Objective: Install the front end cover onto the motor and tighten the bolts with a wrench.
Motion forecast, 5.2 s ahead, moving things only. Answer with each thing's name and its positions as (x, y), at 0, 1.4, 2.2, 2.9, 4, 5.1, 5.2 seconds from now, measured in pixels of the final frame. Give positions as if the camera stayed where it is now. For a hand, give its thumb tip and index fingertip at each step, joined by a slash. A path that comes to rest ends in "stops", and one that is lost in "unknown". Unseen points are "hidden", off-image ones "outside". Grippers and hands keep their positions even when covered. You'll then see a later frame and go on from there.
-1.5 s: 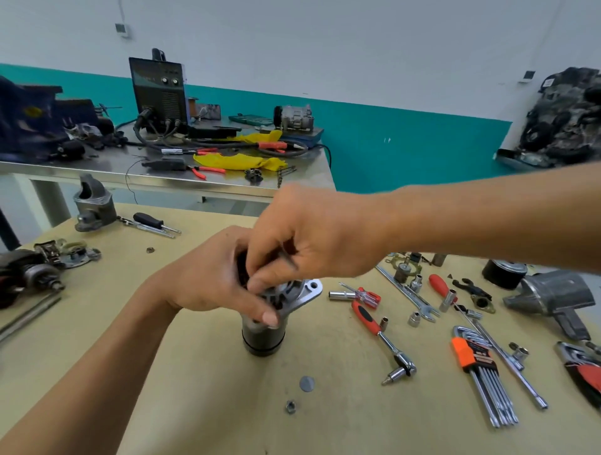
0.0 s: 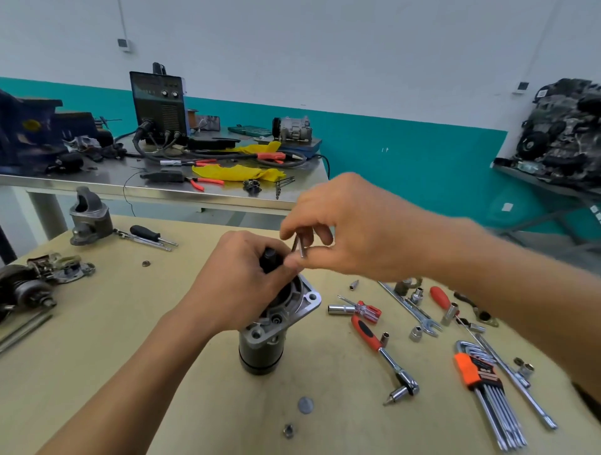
L-shaped steel hex key: (297, 245) (302, 244) (301, 243) (301, 236) (300, 242) (290, 259) (284, 245)
left hand: (303, 258)/(291, 280) (295, 252)/(305, 251) (297, 248)/(300, 264) (297, 248)/(298, 255) (302, 245)/(306, 254) (291, 251)/(296, 255) (293, 253)/(293, 259)
right hand: (284, 256)/(282, 243) (281, 205)/(341, 239) (312, 235)/(293, 232) (302, 222)/(287, 231) (306, 218)/(286, 224) (263, 216)/(293, 244) (271, 205)/(276, 229)

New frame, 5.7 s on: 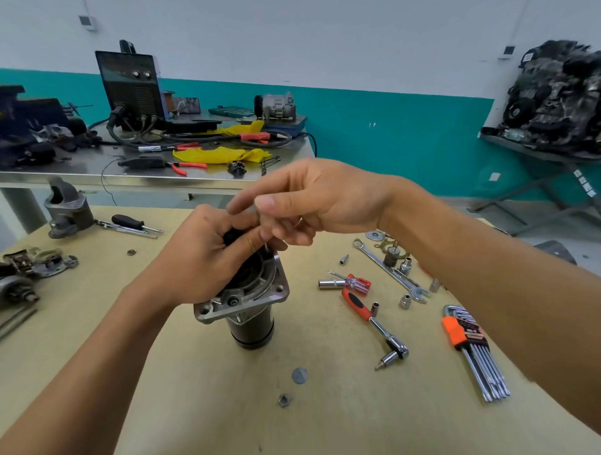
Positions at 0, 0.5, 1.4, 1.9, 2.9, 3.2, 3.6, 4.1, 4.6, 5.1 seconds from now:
black and silver starter motor: (248, 294) (247, 294) (240, 295) (231, 290) (235, 291) (233, 291) (230, 292) (223, 292) stops
L-shaped steel hex key: (265, 235) (267, 241) (265, 198) (381, 369) (336, 329) stops
red-handled ratchet wrench: (375, 323) (375, 323) (375, 323) (371, 333) (366, 351) (341, 261) (295, 229) (272, 215) (259, 220) (297, 242)
left hand: (272, 226)/(286, 236) (272, 229)/(279, 235) (274, 261)/(256, 228) (231, 260)/(263, 228) (243, 249)/(254, 236) (239, 241)/(246, 229) (257, 246)/(270, 227) (254, 248)/(255, 240) (262, 248)/(276, 206) (259, 243)/(275, 210)
right hand: (257, 207)/(239, 218) (245, 210)/(253, 213) (242, 144)/(264, 176) (347, 299)/(349, 310) (364, 342)/(354, 343) (327, 254)/(320, 252) (289, 231)/(299, 245) (265, 210)/(278, 225) (254, 214)/(270, 229) (257, 227)/(268, 228)

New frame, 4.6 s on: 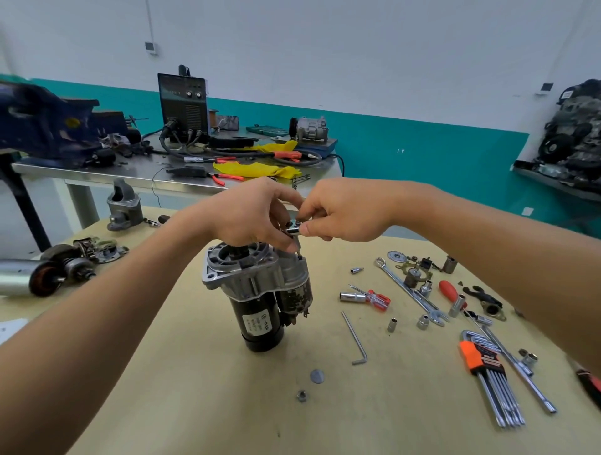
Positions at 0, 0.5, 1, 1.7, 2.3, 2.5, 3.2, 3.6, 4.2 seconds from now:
black and silver starter motor: (259, 288) (259, 286) (260, 287) (270, 294) (267, 294) (264, 291) (260, 290) stops
red-handled ratchet wrench: (300, 227) (331, 249) (315, 224) (324, 251) (308, 239) (350, 259) (334, 248) (333, 242) (336, 249)
left hand: (298, 252)/(313, 217) (295, 248)/(313, 221) (305, 249)/(318, 220) (297, 235)/(263, 190) (307, 255)/(282, 197) (312, 258)/(293, 229) (299, 248)/(291, 257) (300, 256)/(289, 264) (299, 249)/(286, 269)
right hand: (294, 222)/(306, 237) (295, 234)/(305, 235) (308, 231)/(315, 223) (289, 232)/(305, 238) (293, 248)/(292, 248) (291, 243)/(310, 242) (275, 240)/(302, 239) (272, 244)/(289, 243) (274, 245)/(292, 242)

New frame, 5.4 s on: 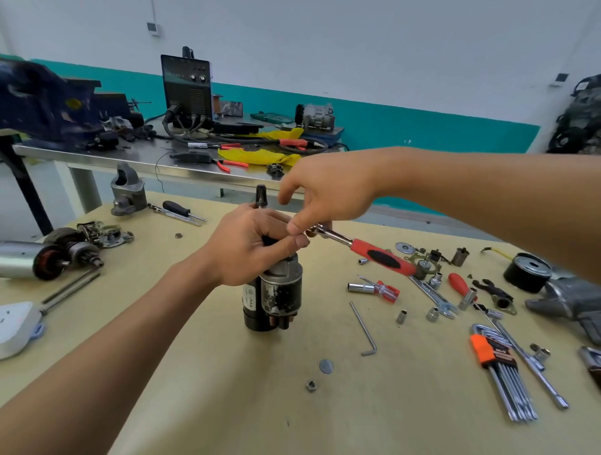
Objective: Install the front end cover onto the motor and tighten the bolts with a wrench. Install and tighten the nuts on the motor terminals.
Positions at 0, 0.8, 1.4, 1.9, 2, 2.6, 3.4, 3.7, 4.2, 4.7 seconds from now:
black and silver starter motor: (269, 277) (267, 276) (267, 275) (270, 277) (270, 275) (268, 274) (278, 271) (265, 266) (272, 289) (273, 297)
red-handled ratchet wrench: (357, 247) (354, 229) (290, 220) (353, 233) (361, 227) (291, 217) (402, 249) (397, 339) (383, 356) hidden
left hand: (308, 234)/(290, 253) (307, 238)/(294, 248) (297, 291)/(284, 247) (310, 270)/(294, 247) (310, 272)/(293, 248) (304, 266)/(294, 195) (273, 288)/(300, 243) (262, 266)/(264, 234) (262, 296)/(255, 264) (284, 307)/(279, 261)
right hand: (284, 227)/(278, 203) (268, 225)/(295, 231) (279, 233)/(271, 231) (274, 219)/(314, 227) (274, 226)/(304, 231) (277, 231)/(289, 241) (357, 178)/(359, 207) (365, 274)/(367, 300) (355, 298)/(370, 329) (309, 386)/(312, 352)

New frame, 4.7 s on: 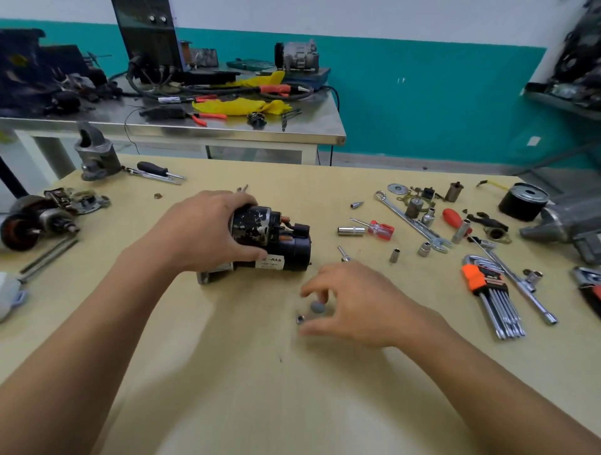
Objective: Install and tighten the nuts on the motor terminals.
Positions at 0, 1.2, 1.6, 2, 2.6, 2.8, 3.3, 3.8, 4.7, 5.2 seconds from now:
black and silver starter motor: (255, 244) (265, 246) (273, 247) (275, 245) (276, 243) (276, 245) (274, 244) (274, 246) (280, 239) (282, 223)
small steel flange nut: (300, 320) (339, 226) (308, 232) (300, 239) (299, 242) (299, 240) (302, 221) stops
left hand: (267, 252)/(259, 207) (294, 240)/(281, 211) (306, 244)/(293, 220) (306, 246)/(301, 219) (305, 246)/(298, 223) (307, 245)/(299, 222) (305, 245)/(298, 221) (304, 247)/(297, 220) (299, 240)/(308, 206) (302, 212)/(310, 191)
right hand: (297, 325)/(300, 294) (339, 232)/(340, 223) (308, 227)/(310, 217) (303, 229)/(301, 221) (301, 229)/(301, 220) (301, 218)/(297, 232) (342, 235)/(307, 219) (342, 241)/(306, 220) (372, 163)/(352, 160) (424, 190)/(417, 189)

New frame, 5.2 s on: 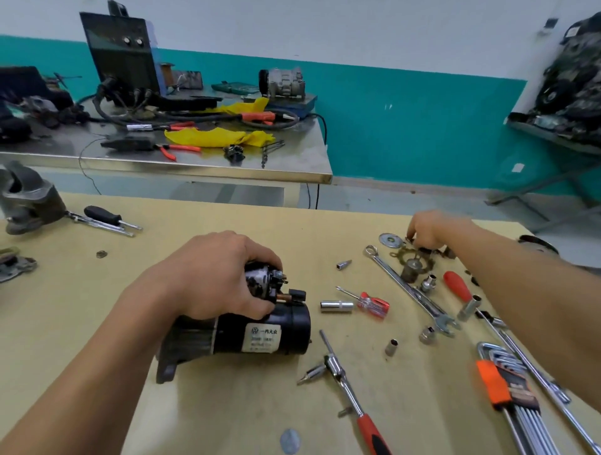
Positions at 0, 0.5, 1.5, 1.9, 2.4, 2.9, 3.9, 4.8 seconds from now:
black and silver starter motor: (244, 319) (242, 324) (233, 354) stops
small steel hex nut: (410, 240) (417, 235) (287, 340) (284, 342) (285, 343) (280, 345) (273, 334) hidden
long chrome socket: (336, 306) (336, 306) (336, 306) (336, 306) (336, 306) (336, 306) (336, 306) (330, 288)
left hand: (270, 306)/(285, 267) (269, 314)/(284, 270) (262, 357)/(274, 304) (260, 357)/(275, 304) (261, 352)/(273, 301) (261, 358)/(273, 305) (265, 357)/(277, 306) (266, 353)/(275, 299)
right hand: (421, 243)/(413, 240) (418, 229)/(423, 232) (287, 326)/(280, 361) (303, 341)/(275, 345) (292, 392)/(274, 361) (279, 396)/(266, 362) (275, 322)/(269, 343) (325, 291)/(327, 303)

